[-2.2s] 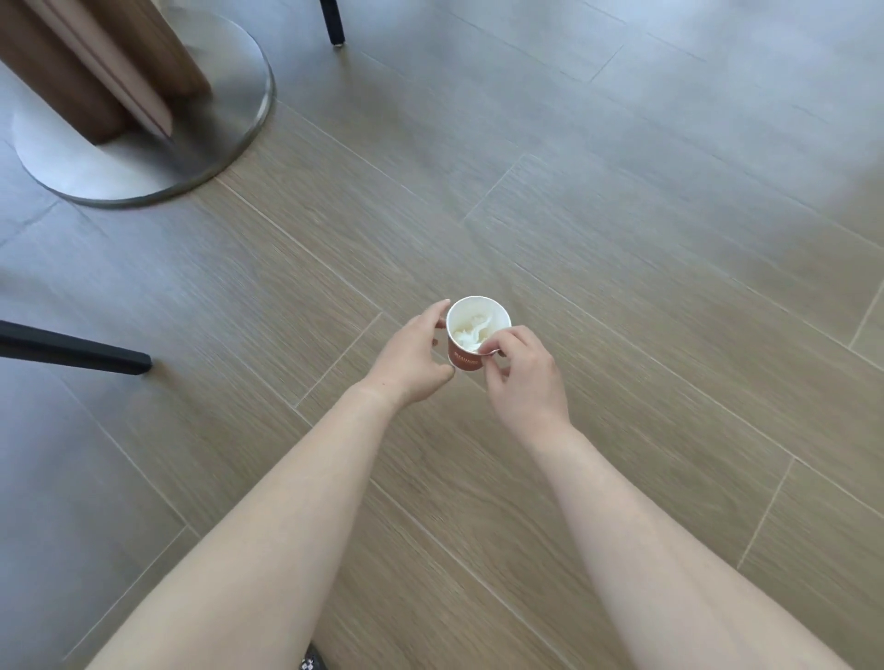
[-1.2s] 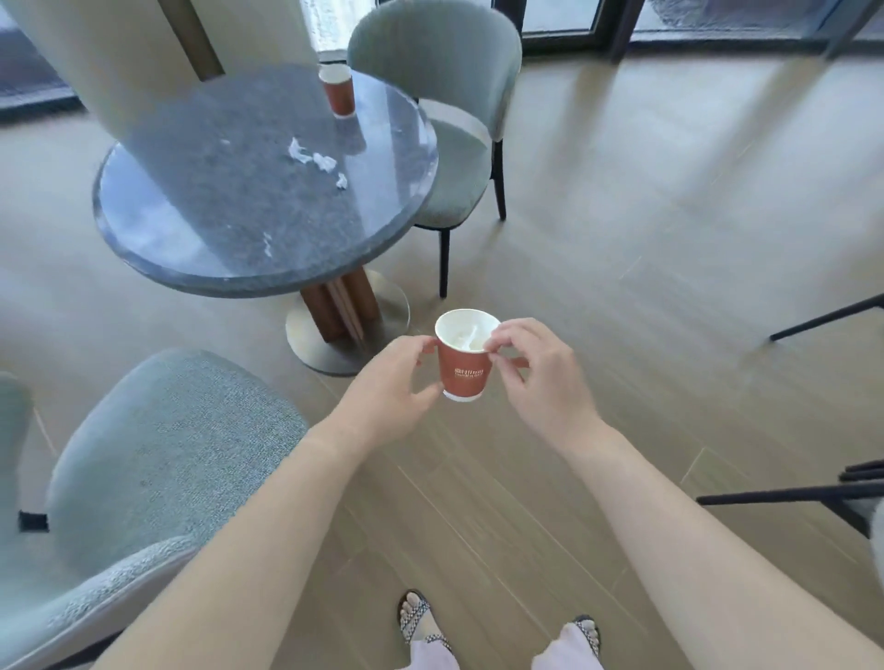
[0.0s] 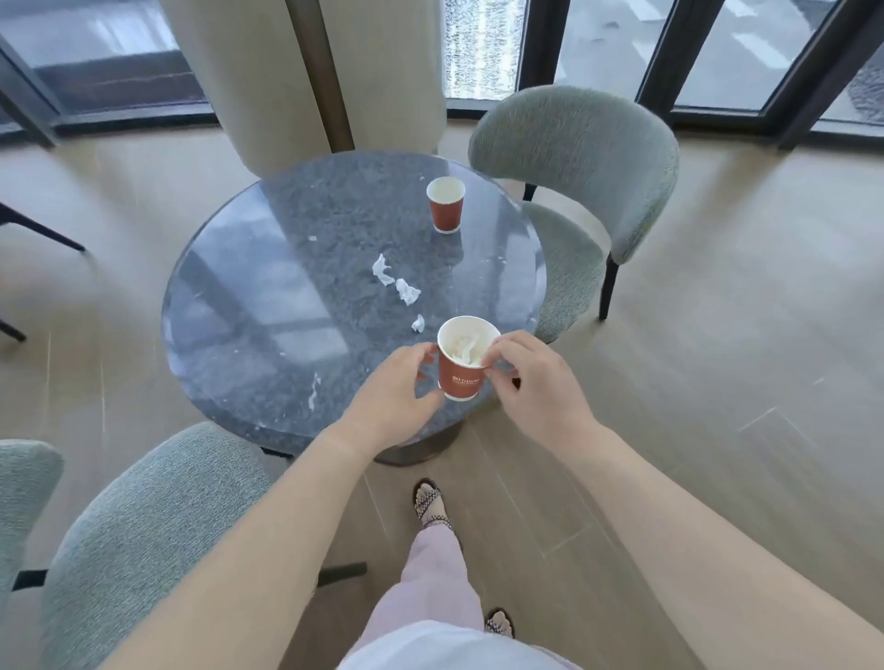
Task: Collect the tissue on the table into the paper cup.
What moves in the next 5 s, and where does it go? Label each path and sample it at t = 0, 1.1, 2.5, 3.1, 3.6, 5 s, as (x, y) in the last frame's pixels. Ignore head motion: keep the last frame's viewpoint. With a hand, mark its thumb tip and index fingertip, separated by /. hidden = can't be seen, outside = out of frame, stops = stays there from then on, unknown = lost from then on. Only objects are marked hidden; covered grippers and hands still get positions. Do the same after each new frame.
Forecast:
red paper cup: (466, 356) (455, 253) (441, 253) (446, 253) (458, 233) (463, 254)
red paper cup: (445, 204) (445, 204) (445, 204) (445, 204) (448, 201) (426, 256)
bunch of crumpled white tissues: (395, 280) (395, 280) (387, 273) (400, 287) (444, 199) (430, 248)
left hand: (443, 387)/(439, 341) (420, 318)/(422, 289) (390, 272)/(392, 266) (396, 278)/(403, 275) (438, 192)/(445, 184) (423, 240)/(437, 228)
right hand: (492, 369)/(487, 365) (466, 269)/(463, 267) (451, 272)/(448, 270) (457, 272)/(453, 270) (466, 250)/(464, 246) (475, 272)/(472, 267)

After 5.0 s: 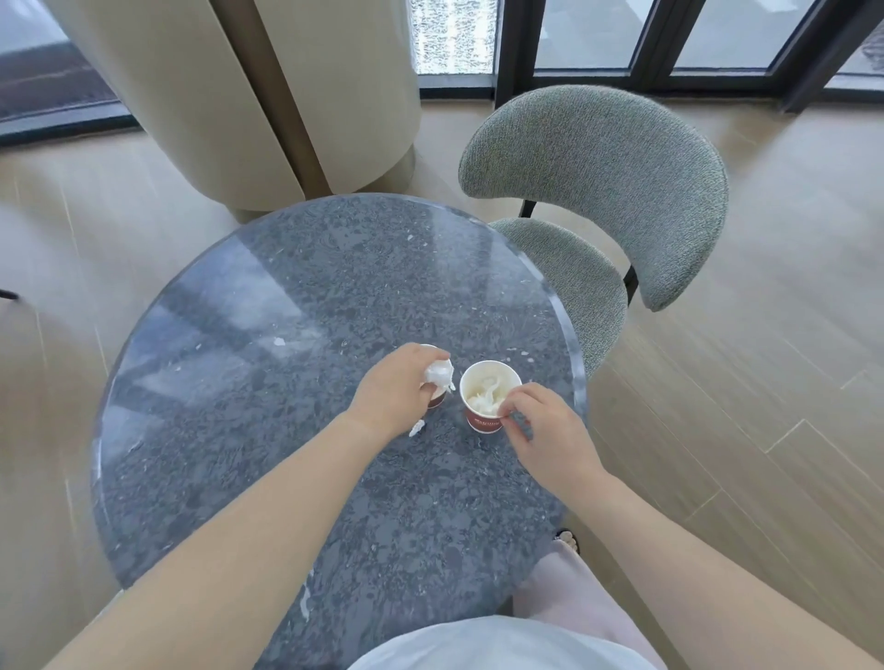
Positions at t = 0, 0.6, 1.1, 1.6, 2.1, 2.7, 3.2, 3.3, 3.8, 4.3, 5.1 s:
red paper cup: (489, 395) (483, 401) (485, 398) (491, 396) (496, 397) (502, 407) (606, 456) (651, 487) outside hidden hidden
red paper cup: (434, 377) (419, 378) (433, 368) (437, 367) (437, 367) (439, 367) (544, 420) (584, 442) outside hidden hidden
bunch of crumpled white tissues: (439, 374) (421, 383) (432, 372) (435, 371) (435, 371) hidden hidden hidden hidden hidden hidden
small white tissue scrap: (416, 428) (416, 428) (416, 427) (417, 427) (404, 399) hidden hidden hidden hidden hidden hidden
left hand: (431, 377)/(448, 352) (399, 414)/(403, 393) (426, 400)/(421, 378) (421, 432)/(418, 413) (398, 403)/(403, 400) (448, 394)/(449, 378) (544, 435)/(554, 428) (587, 463)/(598, 453) outside unknown
right hand: (508, 421)/(503, 416) (504, 427)/(498, 424) (504, 427)/(499, 425) (506, 427)/(500, 424) (512, 429)/(505, 426) (510, 423)/(507, 417) (614, 482)/(614, 475) (659, 514)/(659, 508) outside unknown

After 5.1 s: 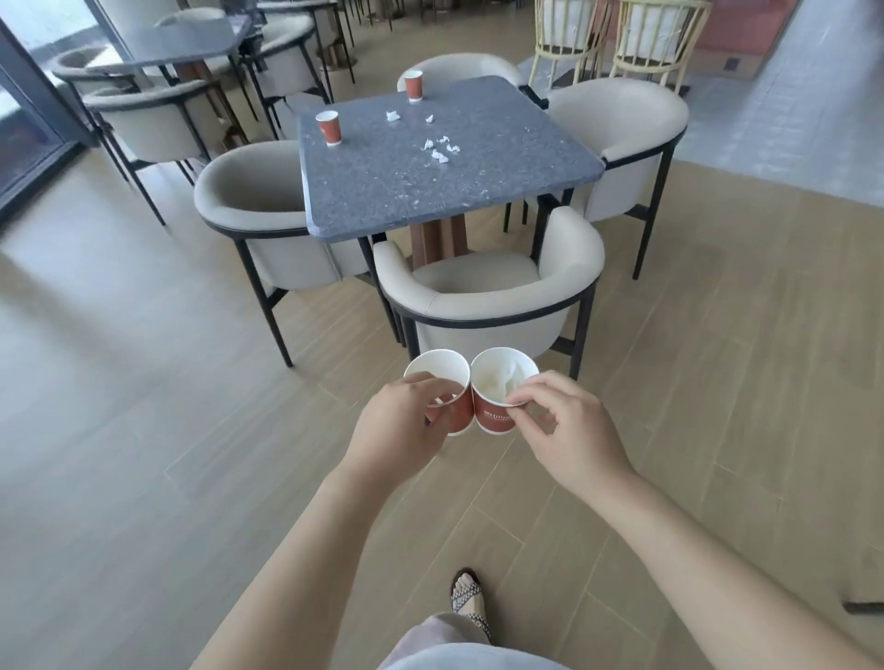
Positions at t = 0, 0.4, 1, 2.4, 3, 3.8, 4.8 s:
red paper cup: (501, 388) (562, 310) (717, 244) (648, 109) (583, 102) (499, 116) (491, 118)
red paper cup: (443, 388) (510, 300) (674, 234) (626, 112) (574, 108) (486, 124) (483, 131)
left hand: (440, 410)/(464, 398) (519, 317)/(532, 315) (673, 241)/(689, 238) (632, 113)/(636, 111) (585, 109)/(586, 104) (496, 124)/(496, 122) (457, 123)/(454, 124)
right hand: (512, 409)/(508, 407) (566, 330)/(564, 329) (730, 251)/(729, 249) (661, 107)/(661, 103) (598, 99)/(598, 97) (511, 109)/(510, 111) (463, 113)/(460, 114)

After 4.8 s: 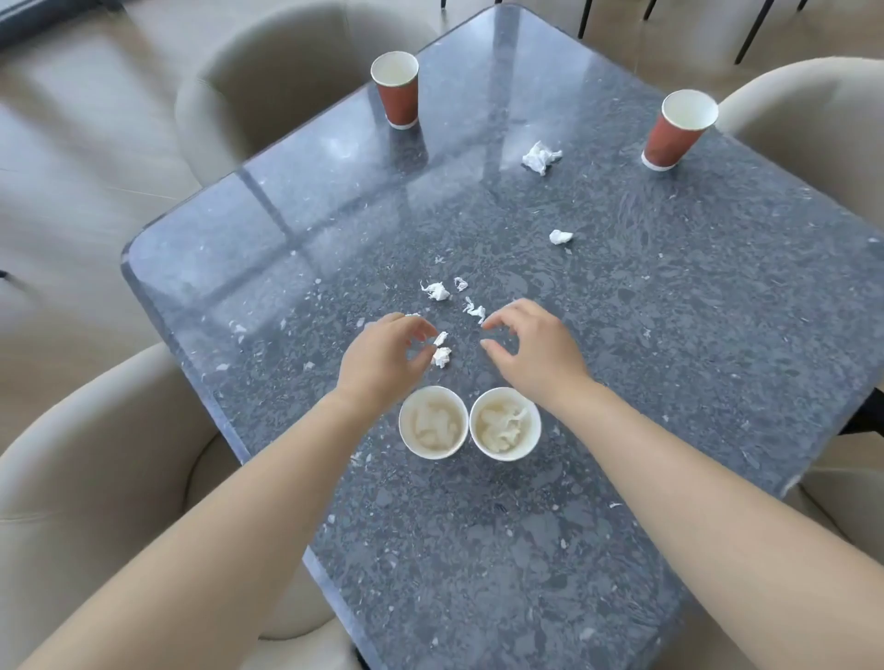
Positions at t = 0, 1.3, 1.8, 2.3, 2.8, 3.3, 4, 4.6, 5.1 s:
red paper cup: (504, 423) (504, 423) (504, 423) (504, 423) (519, 364) (518, 289) stops
red paper cup: (432, 421) (432, 421) (432, 421) (432, 421) (453, 366) (460, 300) stops
bunch of small white tissue wads: (437, 292) (440, 318) (442, 403) (438, 423) hidden hidden hidden hidden hidden
white tissue scraps: (474, 311) (486, 318) (513, 417) (510, 435) hidden hidden hidden hidden hidden
large crumpled white tissue: (540, 158) (540, 158) (540, 158) (540, 158) (540, 158) (540, 158) (540, 158) (539, 170) (531, 230)
left hand: (431, 345)/(434, 336) (445, 319)/(451, 308) (457, 416)/(461, 382) (414, 402)/(435, 375) (421, 354)/(438, 336) (438, 255)/(431, 240) (477, 241)/(481, 215) (476, 241)/(480, 210) (459, 259)/(468, 238)
right hand: (486, 340)/(485, 330) (483, 320)/(472, 320) (509, 425)/(496, 411) (508, 450)/(504, 437) (520, 406)/(523, 407) (530, 277)/(534, 269) (553, 227)/(542, 226) (536, 173)/(536, 167) (532, 234)/(528, 226)

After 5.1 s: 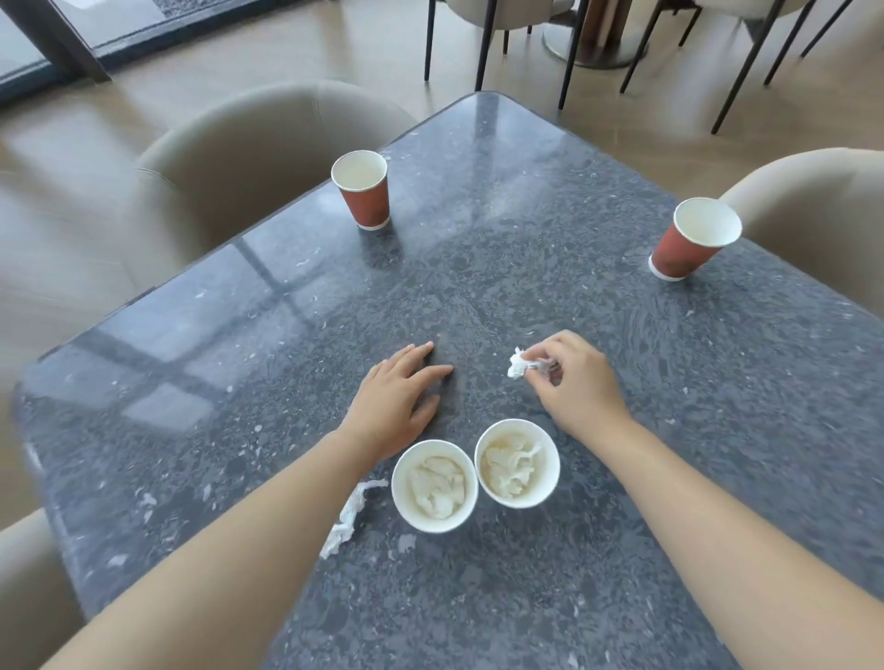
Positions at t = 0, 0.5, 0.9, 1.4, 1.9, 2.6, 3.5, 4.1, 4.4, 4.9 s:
red paper cup: (517, 463) (517, 463) (517, 463) (517, 463) (512, 471) (598, 651) hidden hidden hidden hidden
red paper cup: (434, 485) (434, 485) (434, 485) (434, 485) (434, 486) outside hidden hidden hidden hidden
long twisted white tissue: (348, 515) (359, 495) (367, 477) (450, 482) (453, 474) (501, 642) hidden hidden hidden hidden
large crumpled white tissue: (526, 365) (509, 425) (517, 464) (517, 471) (513, 477) (611, 664) hidden hidden hidden hidden
left hand: (437, 396)/(448, 367) (357, 510)/(374, 468) (360, 492)/(376, 472) (450, 511)/(458, 458) (459, 514)/(463, 499) outside unknown
right hand: (529, 370)/(522, 362) (502, 440)/(508, 425) (508, 479)/(514, 459) (513, 491)/(514, 455) (514, 512)/(509, 493) outside unknown

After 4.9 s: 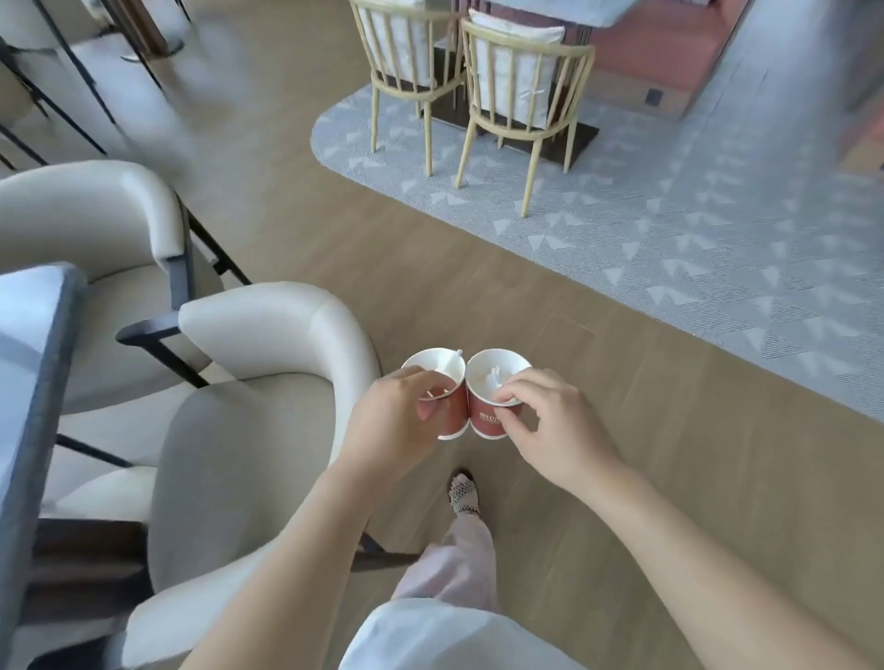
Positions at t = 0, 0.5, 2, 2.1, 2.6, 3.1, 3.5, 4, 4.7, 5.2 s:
red paper cup: (495, 392) (457, 203) (269, 46) (241, 36) (126, 29) (15, 9) outside outside outside outside
red paper cup: (439, 391) (417, 207) (248, 59) (218, 48) (103, 38) outside outside outside outside outside
long twisted white tissue: (447, 362) (420, 185) (241, 39) (210, 30) (91, 18) outside outside outside outside outside
large crumpled white tissue: (495, 377) (456, 189) (263, 36) (233, 26) (116, 20) (5, 3) outside outside outside outside
left hand: (451, 399)/(458, 394) (420, 212)/(429, 208) (252, 56)/(254, 50) (224, 46)/(225, 40) (111, 27)/(112, 31) (4, 9)/(2, 6) outside outside outside outside
right hand: (505, 412)/(499, 408) (466, 211)/(460, 207) (274, 43)/(267, 41) (246, 34)/(238, 31) (131, 26)/(123, 24) (26, 9)/(17, 6) outside outside outside outside

